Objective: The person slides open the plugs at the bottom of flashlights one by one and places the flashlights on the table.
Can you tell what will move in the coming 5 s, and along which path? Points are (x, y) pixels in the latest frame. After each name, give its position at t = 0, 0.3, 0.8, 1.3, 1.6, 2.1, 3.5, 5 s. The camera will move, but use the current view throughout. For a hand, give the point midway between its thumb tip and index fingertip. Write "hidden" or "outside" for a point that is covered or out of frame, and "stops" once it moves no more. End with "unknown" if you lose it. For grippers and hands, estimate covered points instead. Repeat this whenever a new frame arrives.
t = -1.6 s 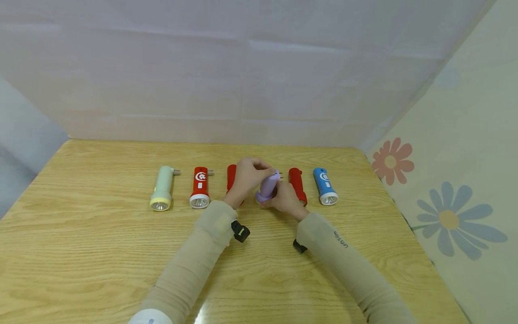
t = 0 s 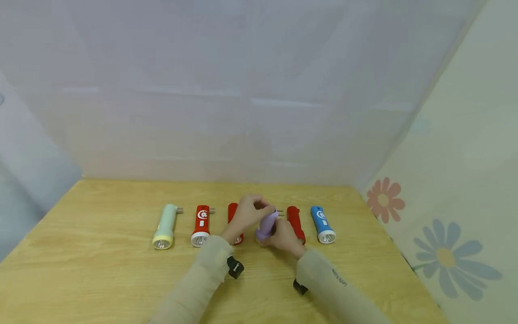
left hand: (279, 210) (278, 214) (276, 209) (275, 206) (274, 204) (274, 203) (269, 205) (265, 219)

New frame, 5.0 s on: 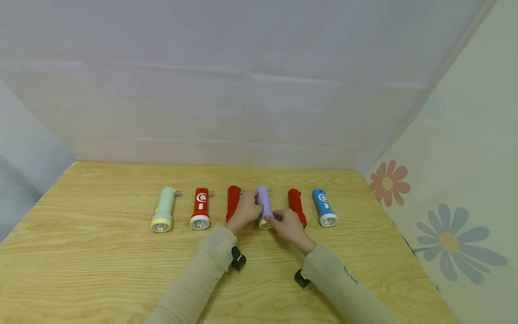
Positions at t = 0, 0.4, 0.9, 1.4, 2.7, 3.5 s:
left hand: (266, 205) (266, 206) (266, 207) (271, 196) (303, 213) (308, 214)
right hand: (272, 216) (271, 216) (272, 215) (285, 213) (312, 191) (303, 187)

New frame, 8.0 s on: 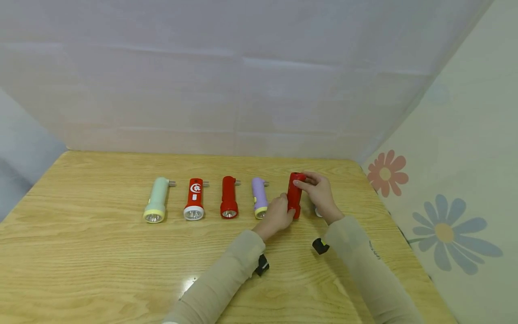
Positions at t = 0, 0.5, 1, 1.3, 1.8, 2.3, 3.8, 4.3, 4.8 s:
left hand: (297, 206) (298, 196) (299, 197) (299, 198) (298, 197) (298, 196) (301, 190) (302, 184) (305, 182)
right hand: (303, 177) (303, 178) (309, 182) (309, 193) (299, 210) (298, 210) stops

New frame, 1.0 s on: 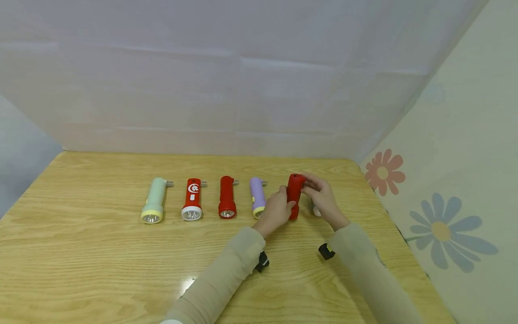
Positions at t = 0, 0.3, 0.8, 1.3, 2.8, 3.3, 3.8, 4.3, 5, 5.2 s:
left hand: (297, 197) (297, 197) (296, 197) (296, 196) (299, 189) (301, 184) (303, 181) stops
right hand: (307, 181) (307, 192) (297, 209) (296, 210) stops

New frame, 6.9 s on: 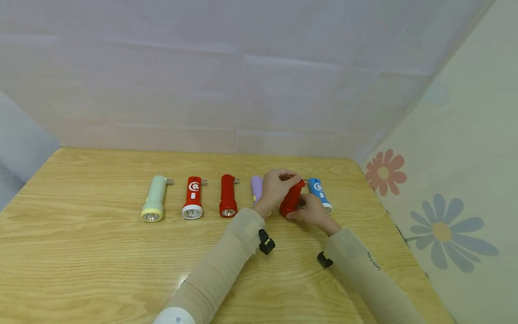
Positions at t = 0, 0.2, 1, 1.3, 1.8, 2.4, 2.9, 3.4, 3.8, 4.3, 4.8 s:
left hand: (306, 177) (305, 175) (302, 176) (299, 175) (296, 174) (293, 175) (290, 177) (291, 180) (292, 187) (291, 191) (293, 186)

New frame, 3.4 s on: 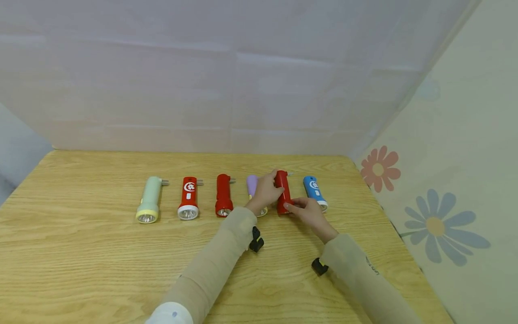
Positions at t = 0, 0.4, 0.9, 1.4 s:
left hand: (286, 178) (288, 186) (286, 190) (289, 185)

